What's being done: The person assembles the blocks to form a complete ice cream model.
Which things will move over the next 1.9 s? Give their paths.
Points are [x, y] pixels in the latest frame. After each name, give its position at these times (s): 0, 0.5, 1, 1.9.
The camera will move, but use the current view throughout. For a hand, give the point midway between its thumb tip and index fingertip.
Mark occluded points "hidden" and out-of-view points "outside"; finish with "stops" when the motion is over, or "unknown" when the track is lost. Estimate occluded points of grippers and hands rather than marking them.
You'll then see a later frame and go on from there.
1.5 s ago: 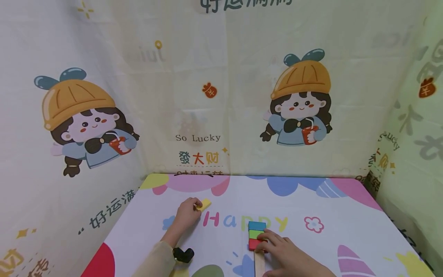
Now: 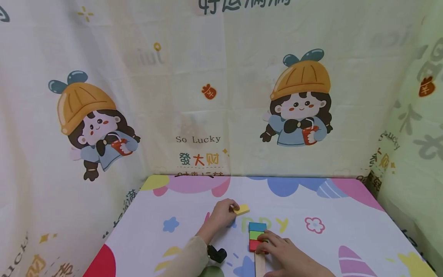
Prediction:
yellow rectangular block: [242, 209] [252, 211] [254, 213] [255, 213]
left hand: [237, 215] [246, 216] [246, 212] [246, 211]
right hand: [259, 268] [260, 268] [258, 253] [267, 213]

